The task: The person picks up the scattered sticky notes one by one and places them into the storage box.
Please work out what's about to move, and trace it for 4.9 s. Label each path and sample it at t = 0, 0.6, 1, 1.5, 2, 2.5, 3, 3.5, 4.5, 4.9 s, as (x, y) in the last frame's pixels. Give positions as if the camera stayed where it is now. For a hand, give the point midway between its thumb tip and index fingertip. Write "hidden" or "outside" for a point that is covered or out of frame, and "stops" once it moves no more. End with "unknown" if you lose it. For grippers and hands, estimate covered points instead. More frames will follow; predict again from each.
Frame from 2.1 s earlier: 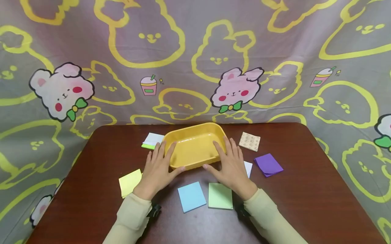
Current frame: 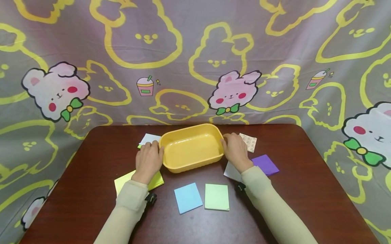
left hand: (160, 148) (159, 148) (160, 146) (162, 144) (162, 143) (163, 143) (163, 143) (164, 142) (171, 140) (177, 140)
right hand: (222, 138) (223, 140) (225, 144) (227, 149) (227, 150) (227, 150) (225, 147) (226, 146) (232, 146) (235, 143)

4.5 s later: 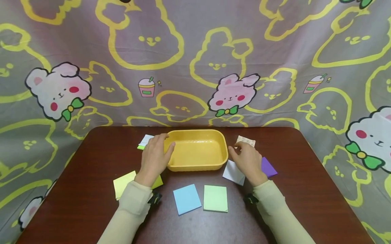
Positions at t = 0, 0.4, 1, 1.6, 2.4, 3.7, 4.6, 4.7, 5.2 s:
left hand: (171, 141) (178, 141) (189, 144) (201, 149) (215, 157) (227, 164) (230, 165) stops
right hand: (232, 147) (235, 144) (241, 142) (244, 140) (246, 142) (245, 141) (246, 142) stops

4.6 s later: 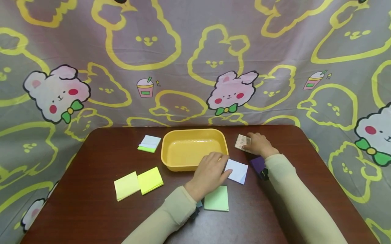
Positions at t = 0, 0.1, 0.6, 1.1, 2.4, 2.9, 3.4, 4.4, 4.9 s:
left hand: (230, 164) (230, 164) (231, 163) (231, 162) (231, 160) (234, 158) (233, 155) (230, 151) (224, 148)
right hand: (246, 141) (246, 141) (245, 143) (246, 144) (245, 136) (246, 135) (246, 134) (243, 134) (240, 134)

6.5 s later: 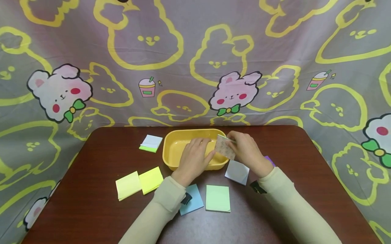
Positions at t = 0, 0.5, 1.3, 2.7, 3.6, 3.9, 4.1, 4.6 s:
beige patterned sticky note pad: (225, 147) (222, 147) (215, 147) (208, 153) (205, 155) (206, 155) stops
left hand: (213, 147) (211, 147) (204, 146) (200, 148) stops
right hand: (226, 141) (223, 141) (216, 141) (210, 151) (204, 153) (203, 154) (204, 154) (203, 151)

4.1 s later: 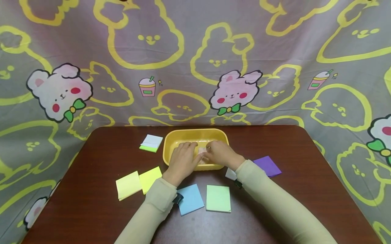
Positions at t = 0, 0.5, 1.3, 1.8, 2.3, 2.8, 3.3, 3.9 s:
left hand: (200, 150) (200, 150) (198, 149) (197, 149) (194, 151) (192, 152) (190, 152) (183, 152)
right hand: (204, 154) (203, 151) (203, 148) (203, 147) (204, 150) (203, 152) (200, 155) (195, 160)

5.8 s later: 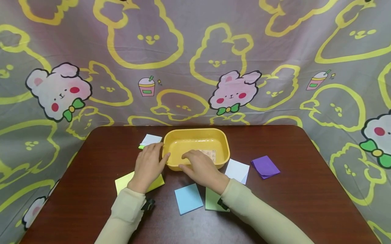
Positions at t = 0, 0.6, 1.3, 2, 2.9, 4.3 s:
left hand: (166, 150) (159, 147) (156, 148) (156, 146) (155, 145) (152, 150)
right hand: (180, 162) (178, 162) (174, 161) (168, 161) (165, 161) (162, 162)

